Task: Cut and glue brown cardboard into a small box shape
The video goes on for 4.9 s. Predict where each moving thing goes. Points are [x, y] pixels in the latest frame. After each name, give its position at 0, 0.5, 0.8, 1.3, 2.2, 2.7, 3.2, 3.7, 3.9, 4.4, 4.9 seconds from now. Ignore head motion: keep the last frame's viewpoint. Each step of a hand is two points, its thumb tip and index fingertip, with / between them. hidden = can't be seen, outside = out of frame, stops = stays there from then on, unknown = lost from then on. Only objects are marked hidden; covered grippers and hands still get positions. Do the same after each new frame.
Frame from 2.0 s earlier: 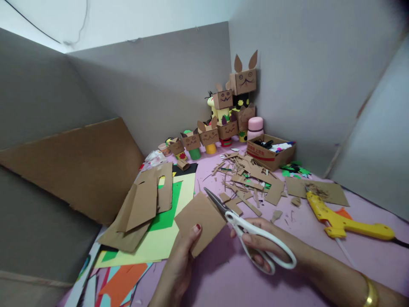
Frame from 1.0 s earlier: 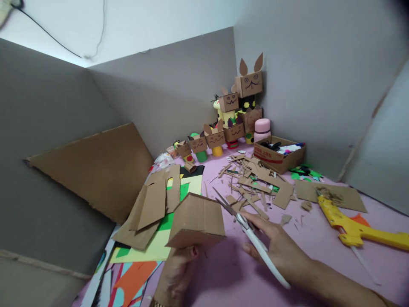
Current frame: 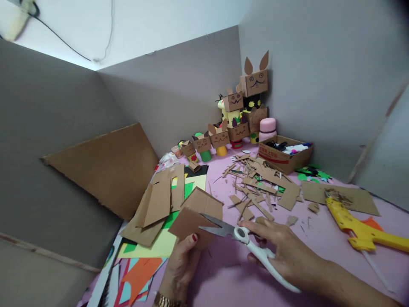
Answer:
small brown cardboard box: [196, 217] [199, 217] [199, 218] [205, 218] [206, 219] [206, 219] [197, 218] [214, 222] [218, 223] [220, 225] [222, 226]
white-handled scissors: [248, 240] [248, 237] [247, 236] [249, 236] [249, 234] [250, 232] [250, 229] [250, 233] stops
left hand: [197, 232]/[194, 225] [199, 233]/[194, 220] [200, 233]/[194, 219] [207, 233]/[202, 210] [207, 237]/[202, 212] [207, 235]/[202, 214] [193, 231]/[191, 218] [219, 239]/[217, 219] [223, 242]/[220, 217] [224, 244]/[221, 219] [223, 247]/[226, 227]
right hand: [251, 257]/[235, 230] [249, 251]/[238, 233] [247, 254]/[237, 237] [249, 250]/[236, 226] [251, 247]/[241, 228] [256, 240]/[242, 218] [251, 247]/[241, 213] [254, 251]/[240, 217] [255, 247]/[240, 214] [254, 247]/[240, 218] [254, 252]/[240, 221]

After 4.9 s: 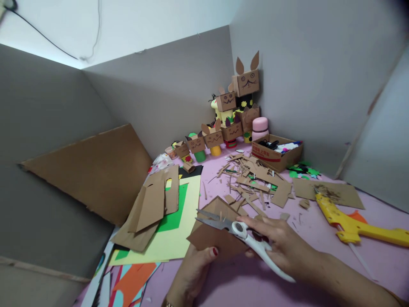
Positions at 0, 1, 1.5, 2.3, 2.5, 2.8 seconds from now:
small brown cardboard box: [215, 228] [183, 239] [179, 232] [189, 222] [188, 224] [196, 224]
white-handled scissors: [246, 235] [254, 219] [249, 222] [247, 218] [245, 221] [247, 219]
left hand: [217, 249]/[220, 228] [190, 239]/[211, 233] [186, 242]/[207, 229] [185, 224]/[213, 225] [189, 229]/[215, 230] [191, 226]/[218, 229]
right hand: [248, 252]/[234, 221] [243, 233]/[239, 219] [241, 236]/[236, 222] [243, 226]/[238, 220] stops

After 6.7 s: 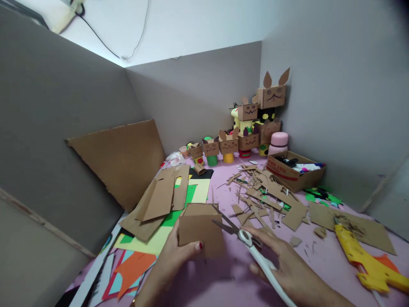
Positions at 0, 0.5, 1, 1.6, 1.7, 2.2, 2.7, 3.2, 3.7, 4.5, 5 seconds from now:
small brown cardboard box: [200, 230] [200, 243] [201, 247] [203, 250] [206, 253] [211, 261] [210, 257] [212, 261] [212, 260] [226, 269] [222, 256]
white-handled scissors: [252, 247] [251, 259] [252, 264] [252, 261] [251, 262] [255, 269] [254, 270] [254, 264] [255, 264] [261, 246] [265, 235]
left hand: [200, 240]/[193, 210] [198, 260]/[191, 210] [197, 264]/[193, 213] [199, 267]/[197, 215] [201, 273]/[201, 217] [206, 284]/[205, 220] [205, 292]/[205, 220] [204, 291]/[205, 223] [205, 291]/[206, 223] outside/[220, 232] [219, 288]/[212, 222]
right hand: [252, 272]/[239, 232] [261, 280]/[239, 254] [261, 285]/[254, 282] [256, 274]/[240, 261] [256, 274]/[238, 255] [262, 285]/[243, 264] [264, 291]/[246, 271] [263, 285]/[244, 258] [262, 286]/[244, 258] unknown

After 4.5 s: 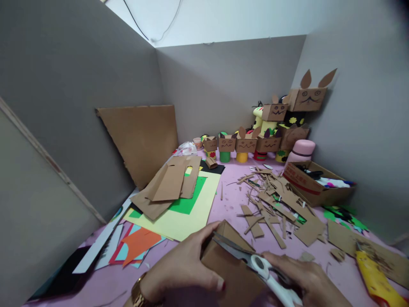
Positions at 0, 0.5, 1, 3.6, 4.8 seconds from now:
small brown cardboard box: [233, 264] [230, 250] [244, 235] [238, 243] [225, 229]
white-handled scissors: [272, 250] [278, 240] [290, 241] [294, 268] [280, 249]
left hand: [226, 302]/[229, 226] [224, 280]/[221, 215] [233, 267]/[214, 205] [243, 279]/[243, 243] [222, 250]/[207, 205]

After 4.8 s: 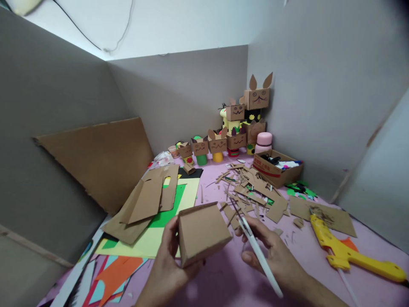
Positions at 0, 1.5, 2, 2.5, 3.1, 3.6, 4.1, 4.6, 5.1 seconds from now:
small brown cardboard box: [203, 234] [234, 231] [224, 234] [225, 243] [221, 244] [218, 239] [208, 238] [180, 225] [188, 227]
white-handled scissors: [251, 237] [265, 218] [256, 223] [256, 228] [251, 242] [251, 237] [251, 241] [235, 255] [237, 249]
left hand: [202, 256]/[183, 216] [200, 254]/[202, 215] [223, 257]/[204, 219] [207, 269]/[207, 218] [206, 250]/[201, 214] [205, 267]/[196, 210] [197, 240]/[199, 221] [174, 234]/[165, 210] [184, 239]/[174, 209]
right hand: [239, 259]/[235, 222] [253, 221]/[250, 212] [245, 224]/[239, 221] [241, 247]/[243, 214] [234, 272]/[243, 221] [235, 262]/[239, 219] [236, 259]/[240, 221] [236, 288]/[223, 252] [238, 281]/[227, 255]

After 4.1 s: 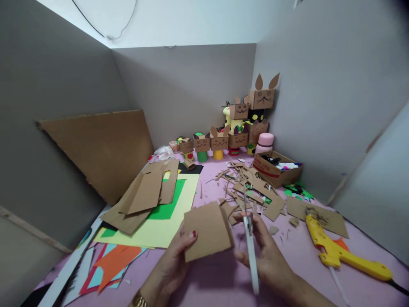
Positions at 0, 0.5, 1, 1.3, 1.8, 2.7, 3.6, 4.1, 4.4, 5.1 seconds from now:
small brown cardboard box: [207, 230] [180, 217] [188, 219] [189, 219] [189, 220] [189, 221] [194, 220] [198, 222] [199, 224] hidden
white-handled scissors: [249, 235] [233, 247] [235, 243] [236, 247] [235, 244] [236, 248] [235, 243] [238, 240] [239, 240] [251, 223]
left hand: [197, 232]/[198, 214] [175, 225]/[165, 202] [184, 230]/[174, 202] [184, 232]/[174, 203] [183, 233]/[177, 205] [187, 233]/[180, 204] [191, 231]/[180, 202] [196, 234]/[184, 204] [196, 236]/[186, 206] unknown
right hand: [234, 252]/[239, 217] [233, 278]/[221, 245] [235, 271]/[224, 248] [232, 272]/[228, 256] [231, 268]/[227, 255] [231, 265]/[232, 259] [232, 260]/[226, 241] [234, 255]/[234, 247] [235, 256]/[234, 249] [245, 221]/[236, 220]

